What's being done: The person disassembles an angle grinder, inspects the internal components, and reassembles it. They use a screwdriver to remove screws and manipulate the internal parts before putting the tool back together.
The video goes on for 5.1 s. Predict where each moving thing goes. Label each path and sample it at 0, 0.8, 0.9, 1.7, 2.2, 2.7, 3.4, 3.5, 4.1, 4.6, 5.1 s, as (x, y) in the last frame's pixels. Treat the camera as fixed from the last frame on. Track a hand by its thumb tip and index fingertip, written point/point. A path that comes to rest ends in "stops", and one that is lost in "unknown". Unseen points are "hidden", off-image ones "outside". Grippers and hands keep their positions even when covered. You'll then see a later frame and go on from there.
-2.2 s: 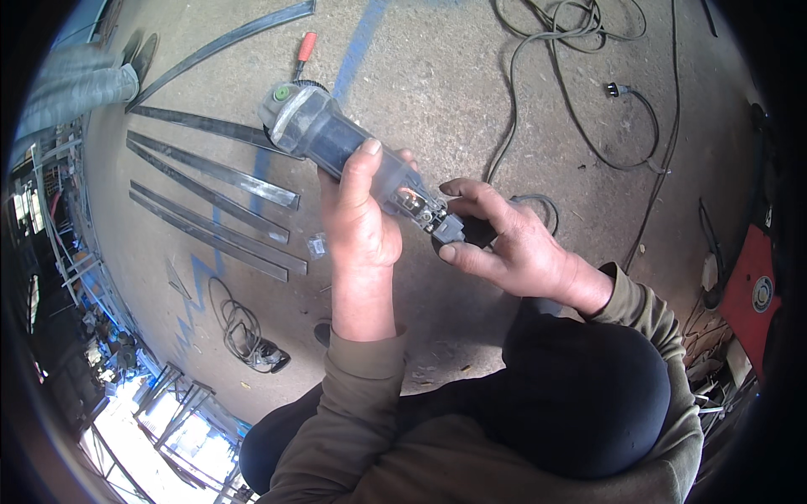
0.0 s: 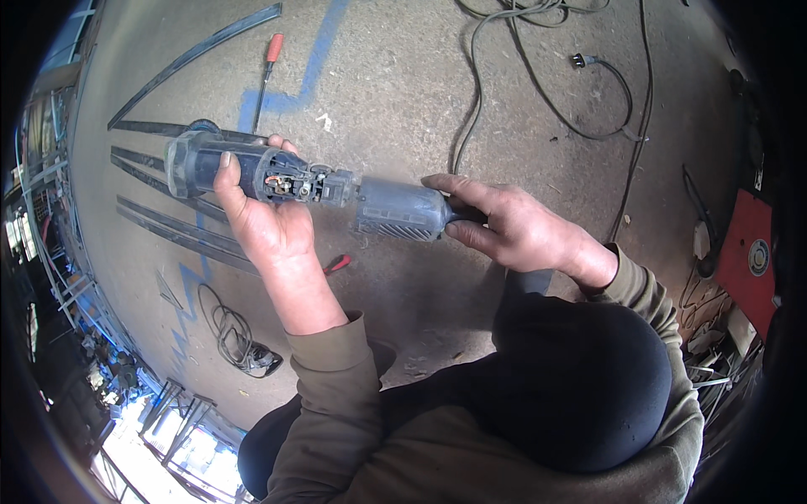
grey angle grinder with green switch: (240, 170) (233, 171) (231, 170) (251, 164) (243, 160) (247, 155) (218, 171) (215, 173) (200, 203) (214, 174) (215, 177)
grey vented rear grinder cover: (400, 210) (409, 201) (416, 199) (404, 201) (421, 175) (449, 132) (408, 106) (404, 105) (332, 186) (370, 143) (346, 175)
left hand: (220, 157)/(245, 143) (220, 156)/(244, 145) (220, 157)/(244, 145) (251, 150)/(254, 142) (249, 147)/(256, 141) (243, 137)/(254, 137) (205, 161)/(224, 151) (203, 164)/(220, 153) (186, 193)/(209, 174) (202, 166)/(222, 149) (208, 161)/(221, 157)
right hand: (452, 234)/(432, 179) (466, 235)/(449, 182) (469, 236)/(454, 181) (457, 232)/(441, 172) (470, 208)/(478, 179) (530, 167)/(517, 150) (495, 142)/(482, 125) (491, 137)/(476, 115) (365, 230)/(387, 167) (400, 204)/(403, 108) (398, 217)/(348, 158)

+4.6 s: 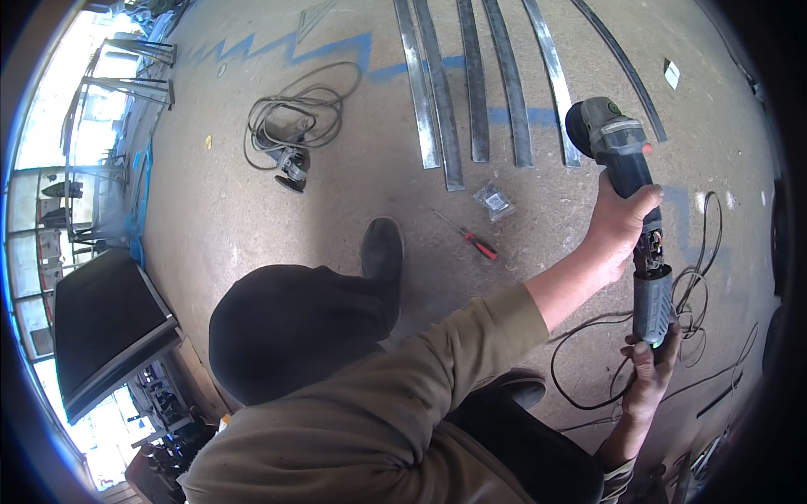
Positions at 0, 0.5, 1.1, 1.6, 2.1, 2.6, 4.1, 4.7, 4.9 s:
grey angle grinder with green switch: (627, 170) (620, 167) (625, 177) (630, 183) (632, 188) (646, 196) (667, 244) (665, 233) (667, 230)
grey vented rear grinder cover: (652, 304) (642, 299) (643, 300) (646, 302) (644, 302) (649, 306) (649, 334) (647, 319) (641, 312)
left hand: (660, 193)/(636, 172) (646, 178)/(627, 166) (649, 194)/(628, 178) (657, 204)/(633, 182) (660, 212)/(634, 188) (674, 222)/(647, 194) (698, 285)/(691, 248) (695, 268)/(684, 243) (693, 262)/(679, 255)
right hand: (641, 343)/(663, 312) (619, 334)/(661, 309) (626, 329)/(665, 306) (623, 324)/(670, 307) (618, 326)/(668, 304) (618, 327)/(671, 304) (623, 334)/(672, 312) (623, 318)/(666, 303) (620, 329)/(636, 305)

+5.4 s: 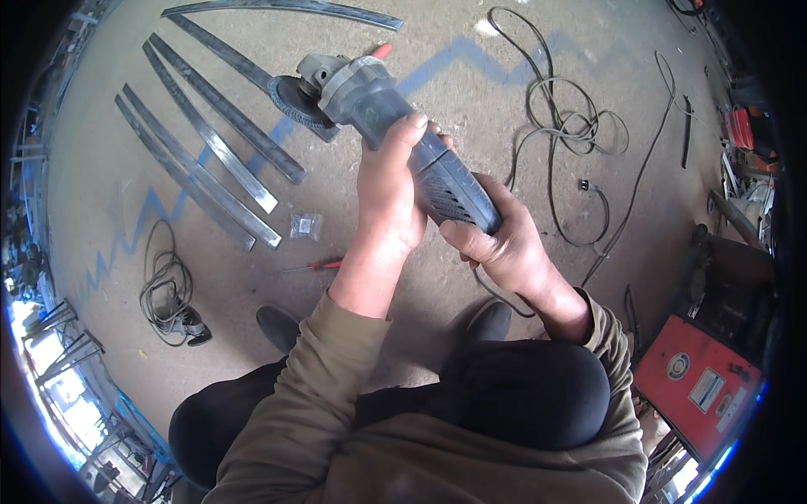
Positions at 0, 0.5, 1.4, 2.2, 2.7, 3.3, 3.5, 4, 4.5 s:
grey angle grinder with green switch: (385, 120) (400, 144) (405, 149) (410, 167) (416, 169) (411, 166) (422, 178) (441, 191) (432, 177)
grey vented rear grinder cover: (456, 194) (452, 207) (454, 208) (422, 200) (423, 190) (412, 194) (441, 214) (450, 232) (458, 213)
left hand: (412, 116)/(424, 124) (385, 112)/(409, 127) (396, 110)/(414, 128) (397, 128)/(428, 145) (397, 135)/(432, 153) (394, 130)/(427, 147) (404, 130)/(441, 142) (431, 139)/(467, 155) (418, 138)/(456, 162)
right hand: (444, 230)/(459, 182) (450, 235)/(445, 214) (494, 189)/(446, 211) (490, 183)/(451, 214) (503, 178)/(453, 193) (514, 175)/(467, 193) (568, 140)/(541, 120) (551, 156)/(526, 138) (481, 257)/(505, 188)

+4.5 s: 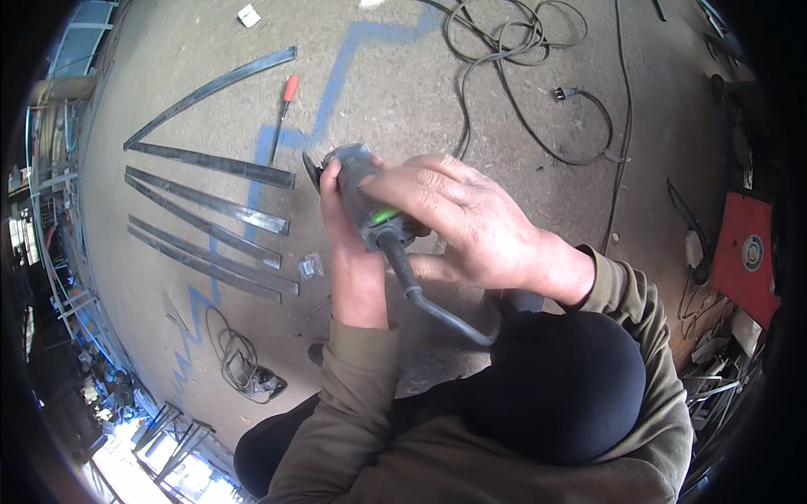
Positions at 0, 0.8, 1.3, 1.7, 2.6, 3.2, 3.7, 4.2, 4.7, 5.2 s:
grey angle grinder with green switch: (359, 186) (326, 196) (314, 189) (351, 172) (343, 182) (348, 181) (330, 183) (319, 186) (224, 244) (176, 280)
grey vented rear grinder cover: (381, 217) (395, 223) (392, 233) (407, 226) (347, 204) (365, 204) (360, 212) (335, 214) (241, 255) (190, 280)
small red and black screwdriver: hidden (319, 299) (319, 299) (319, 299) (319, 299) (319, 299) (319, 299) (319, 299) (319, 299) (322, 324)
left hand: (328, 159)/(375, 159) (297, 169)/(333, 161) (300, 186)/(319, 151) (339, 152)/(363, 149) (312, 158)/(347, 147) (315, 162)/(349, 153) (292, 170)/(328, 155) (287, 173)/(315, 150) (119, 175)/(125, 158) (150, 279)/(165, 260)
right hand: (412, 255)/(372, 185) (425, 259)/(393, 192) (389, 278)/(406, 214) (464, 217)/(454, 186) (441, 230)/(434, 219) (402, 223)/(400, 220) (407, 218)/(409, 235) (513, 163)/(512, 159) (450, 316)/(447, 315) (345, 319)/(351, 310)

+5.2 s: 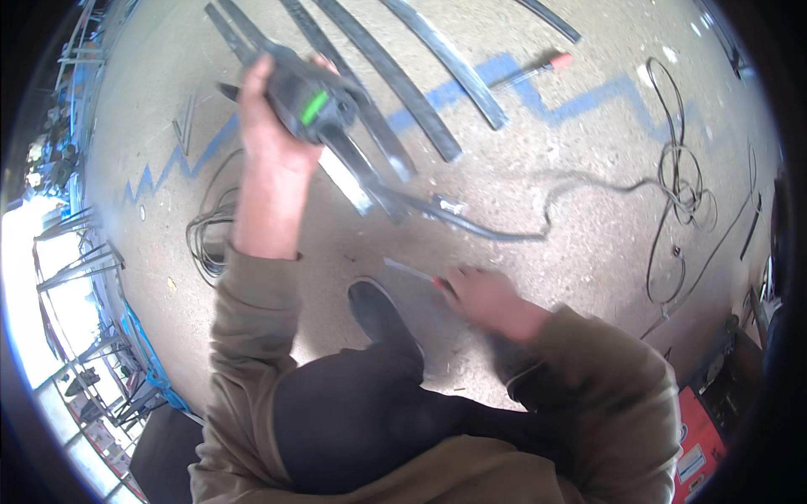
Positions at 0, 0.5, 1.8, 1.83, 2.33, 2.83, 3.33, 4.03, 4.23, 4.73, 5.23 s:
grey angle grinder with green switch: (296, 91) (287, 134) (266, 152) (268, 148) (303, 107) (284, 116) (286, 119) (279, 120) (275, 120) (261, 125) (257, 127)
grey vented rear grinder cover: (318, 108) (308, 152) (277, 177) (279, 173) (323, 128) (306, 137) (307, 139) (309, 142) (304, 141) (289, 138) (282, 138)
large orange-handled screwdriver: (536, 69) (536, 69) (541, 78) (544, 77) (480, 206) (427, 225) (427, 222) (428, 213) (425, 216) (404, 185) (388, 182)
small red and black screwdriver: (431, 280) (458, 202) (474, 321) stops
left hand: (265, 58)/(300, 55) (257, 115)/(293, 107) (252, 125)/(281, 115) (253, 122)/(281, 113) (282, 87)/(313, 86) (261, 96)/(290, 90) (261, 97)/(290, 90) (253, 103)/(283, 94) (249, 104)/(276, 94) (235, 113)/(260, 100) (232, 117)/(257, 106)
right hand: (447, 287)/(454, 282) (481, 233)/(483, 199) (551, 79)/(547, 67) (552, 82)/(550, 73) (501, 243)/(512, 213) (452, 261)/(458, 234) (450, 258)/(455, 230) (454, 238)/(466, 213) (460, 243)/(472, 218) (461, 211)/(473, 192) (436, 212)/(454, 184)

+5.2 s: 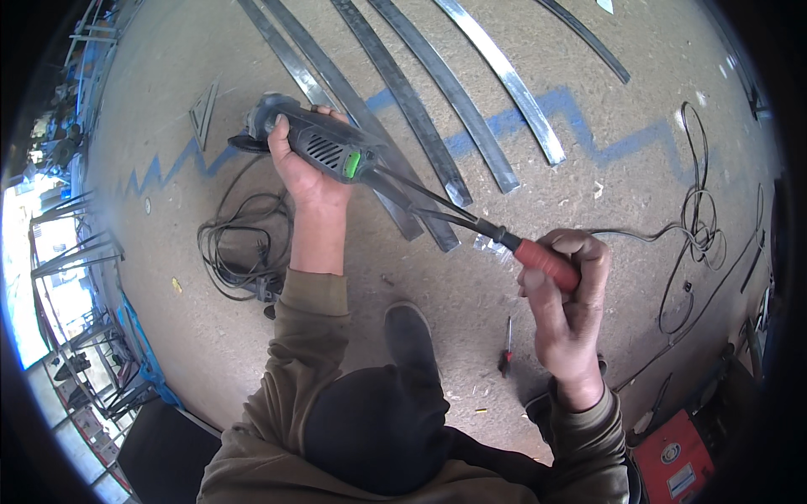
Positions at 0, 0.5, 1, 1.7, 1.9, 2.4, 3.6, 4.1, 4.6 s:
grey angle grinder with green switch: (309, 135) (303, 137) (286, 144) (274, 136) (286, 134) (315, 143) (310, 149) (321, 149) (336, 122)
grey vented rear grinder cover: (339, 151) (333, 157) (311, 173) (295, 167) (324, 182) (342, 184) (351, 204) (342, 193) (362, 173)
large orange-handled screwdriver: (492, 232) (476, 256) (458, 278) (412, 268) (431, 316) (457, 293) (468, 324) (459, 323) (516, 311)
left hand: (280, 119)/(311, 110) (273, 123)/(306, 111) (257, 129)/(285, 107) (244, 124)/(270, 92) (255, 137)/(282, 98) (281, 127)/(316, 107) (274, 141)/(314, 105) (280, 132)/(321, 106) (313, 122)/(350, 82)
right hand: (539, 269)/(554, 241) (494, 289)/(516, 262) (470, 293)/(477, 286) (442, 296)/(441, 298) (453, 299)/(430, 309) (480, 309)/(481, 297) (485, 303)/(455, 326) (469, 320)/(442, 311) (532, 333)/(522, 309)

